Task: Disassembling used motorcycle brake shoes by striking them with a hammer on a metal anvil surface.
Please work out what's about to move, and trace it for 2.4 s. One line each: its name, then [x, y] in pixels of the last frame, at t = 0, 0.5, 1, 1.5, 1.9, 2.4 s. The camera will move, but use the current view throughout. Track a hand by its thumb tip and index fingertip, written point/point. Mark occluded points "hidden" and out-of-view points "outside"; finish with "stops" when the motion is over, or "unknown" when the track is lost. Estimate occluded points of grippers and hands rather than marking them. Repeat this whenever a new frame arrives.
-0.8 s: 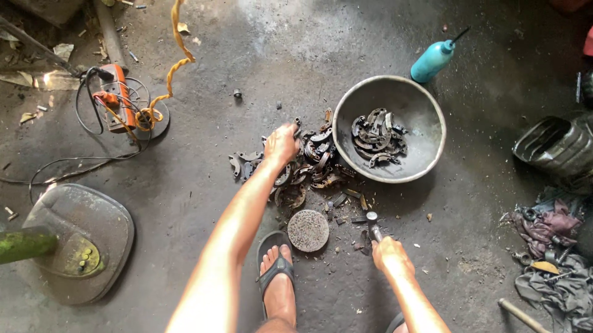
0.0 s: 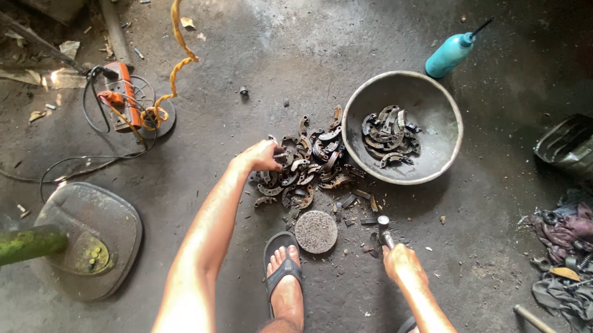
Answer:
metal hammer: [385, 231] [387, 230] [391, 235] [348, 232] [351, 230] [335, 231]
dark curved brake shoe: [281, 155] [274, 165] [315, 227] stops
left hand: [279, 166]/[282, 150] [279, 177]/[279, 161] [314, 240]/[313, 224] [316, 244]/[317, 227] stops
right hand: [384, 246]/[394, 254] [386, 245]/[396, 251] [388, 250]/[400, 257] [338, 250]/[347, 246] [342, 250]/[352, 241] [332, 244]/[341, 245]

